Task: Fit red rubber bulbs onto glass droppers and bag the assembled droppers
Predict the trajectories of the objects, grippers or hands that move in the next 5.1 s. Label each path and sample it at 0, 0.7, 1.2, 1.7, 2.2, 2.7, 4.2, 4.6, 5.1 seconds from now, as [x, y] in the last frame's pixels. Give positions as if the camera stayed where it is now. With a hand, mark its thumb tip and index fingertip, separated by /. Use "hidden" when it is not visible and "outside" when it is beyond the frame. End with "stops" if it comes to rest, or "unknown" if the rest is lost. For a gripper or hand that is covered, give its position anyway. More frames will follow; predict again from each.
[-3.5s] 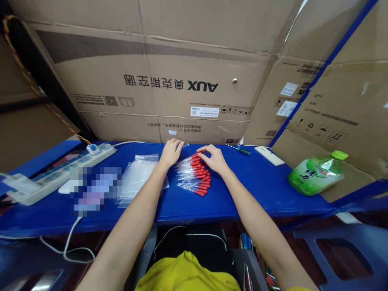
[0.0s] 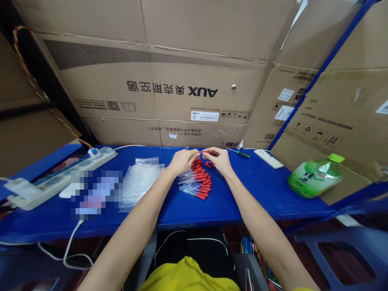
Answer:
red rubber bulb: [203, 153] [202, 153] [205, 150] [204, 153] [204, 151] [203, 152] [197, 152] stops
clear glass dropper tube: [195, 153] [195, 153] [196, 151] [196, 153] [195, 152] [194, 152] [187, 150] stops
left hand: [200, 154]/[198, 159] [199, 154]/[200, 156] [197, 151]/[196, 158] [197, 153]/[196, 160] [197, 152]/[198, 154] [197, 152]/[199, 154] [171, 138]/[178, 147] [170, 136]/[173, 146] [172, 136]/[174, 147]
right hand: [203, 155]/[203, 152] [202, 155]/[202, 153] [207, 152]/[206, 149] [205, 152]/[204, 151] [205, 152]/[205, 149] [205, 153]/[205, 151] [196, 155]/[198, 152] stops

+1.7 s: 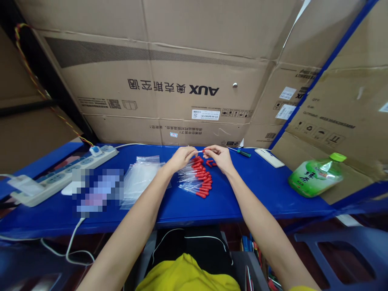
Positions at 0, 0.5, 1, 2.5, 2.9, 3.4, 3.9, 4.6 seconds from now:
red rubber bulb: [204, 151] [205, 150] [204, 151] [198, 151] stops
clear glass dropper tube: [196, 151] [196, 150] [195, 151] [188, 148] stops
left hand: [198, 151]/[197, 158] [198, 151]/[198, 152] [198, 150]/[200, 153] [172, 136]/[178, 146] [171, 135]/[174, 144] [173, 135]/[175, 145] stops
right hand: [205, 151]/[205, 150] [206, 151]/[205, 148] [205, 152]/[206, 149] [197, 153]/[199, 151] stops

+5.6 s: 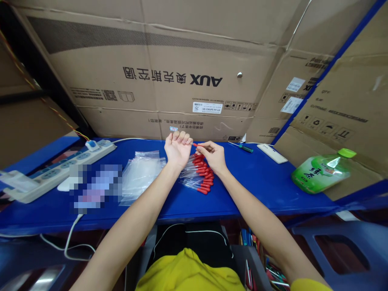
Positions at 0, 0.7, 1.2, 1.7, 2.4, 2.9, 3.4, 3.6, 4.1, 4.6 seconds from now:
red rubber bulb: [195, 145] [197, 146] [197, 146] [196, 146] [196, 146] [200, 149] [208, 148] [204, 151] hidden hidden
clear glass dropper tube: [186, 142] [186, 143] [187, 143] [186, 144] [186, 145] [188, 150] [197, 152] [192, 151] hidden hidden
left hand: [173, 131]/[175, 141] [174, 132]/[176, 142] [175, 132]/[176, 142] [175, 132]/[177, 143] [176, 133]/[177, 143] [174, 135]/[176, 137] [183, 148]/[185, 147] [182, 148]/[182, 144] [180, 148]/[181, 148] [184, 143]/[185, 144]
right hand: [197, 147]/[198, 147] [198, 147]/[200, 148] [198, 147]/[200, 148] [197, 148]/[198, 148] [196, 149]/[197, 148] [200, 149]/[199, 148] [207, 148]/[206, 146] [205, 152]/[202, 150] [203, 153]/[200, 151] [206, 151]/[200, 147]

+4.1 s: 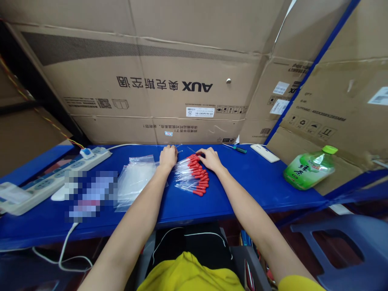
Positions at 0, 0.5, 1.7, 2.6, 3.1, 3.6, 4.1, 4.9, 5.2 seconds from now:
red rubber bulb: hidden hidden [209, 148] [199, 149] [198, 151] [196, 153] [201, 149] [197, 150] [196, 151]
clear glass dropper tube: [178, 146] [180, 145] [173, 141] [191, 150] [192, 151] [190, 153] [194, 150] [190, 150] [188, 150]
left hand: [175, 152]/[176, 153] [179, 148]/[181, 148] [173, 139]/[176, 143] [196, 149]/[197, 154] [195, 150]/[194, 157] [195, 152]/[193, 158] [199, 151]/[199, 155] [194, 150]/[196, 152] [194, 151]/[195, 154]
right hand: [198, 156]/[196, 154] [201, 154]/[195, 150] [207, 150]/[204, 147] [199, 149]/[201, 147] [198, 151]/[199, 149] [197, 152]/[197, 151] [201, 150]/[202, 149] [196, 151]/[196, 148] [195, 152]/[195, 150]

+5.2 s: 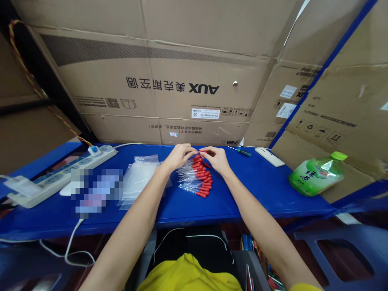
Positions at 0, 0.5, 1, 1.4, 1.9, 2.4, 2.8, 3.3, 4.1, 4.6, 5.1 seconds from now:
bunch of red-bulb droppers: [193, 165] [193, 165] [193, 165] [193, 165] [193, 165] [193, 165] [193, 165] [193, 165] [195, 163] [194, 160] [189, 154]
left hand: [199, 152]/[199, 155] [199, 154]/[200, 156] [197, 149]/[197, 149] [197, 149]/[198, 152] [198, 151]/[199, 153] [198, 151]/[199, 154] [192, 148]/[193, 150] [188, 157]/[190, 159] [198, 163]/[195, 159] [190, 164]/[191, 156] [185, 157]/[187, 150]
right hand: [200, 153]/[199, 151] [200, 155]/[199, 152] [204, 150]/[202, 148] [203, 151]/[203, 149] [204, 151]/[204, 150] [202, 152]/[201, 151] [201, 151]/[200, 150] [205, 151]/[204, 150] [204, 158]/[200, 156] [207, 158]/[204, 155] [204, 158]/[200, 156]

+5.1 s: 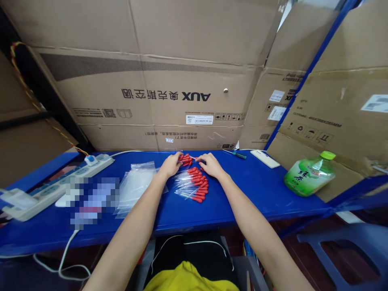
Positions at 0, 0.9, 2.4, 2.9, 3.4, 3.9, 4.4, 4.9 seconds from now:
glass dropper with red bulb: hidden hidden hidden [161, 162] [161, 157] [162, 153] [169, 156] [185, 157]
glass dropper with red bulb: hidden hidden hidden hidden hidden [174, 209] [181, 208] [186, 204]
left hand: [181, 163]/[183, 156] [185, 166]/[185, 154] [194, 158]/[195, 154] [184, 152]/[185, 154] [159, 160]/[156, 158] [161, 153]/[158, 154] [170, 162]/[168, 158] [187, 158]/[189, 157]
right hand: [200, 163]/[196, 161] [191, 164]/[194, 163] [202, 152]/[203, 152] [206, 162]/[208, 160] [209, 170]/[209, 169] [170, 224]/[176, 209] [188, 207]/[191, 204] [191, 208]/[196, 203]

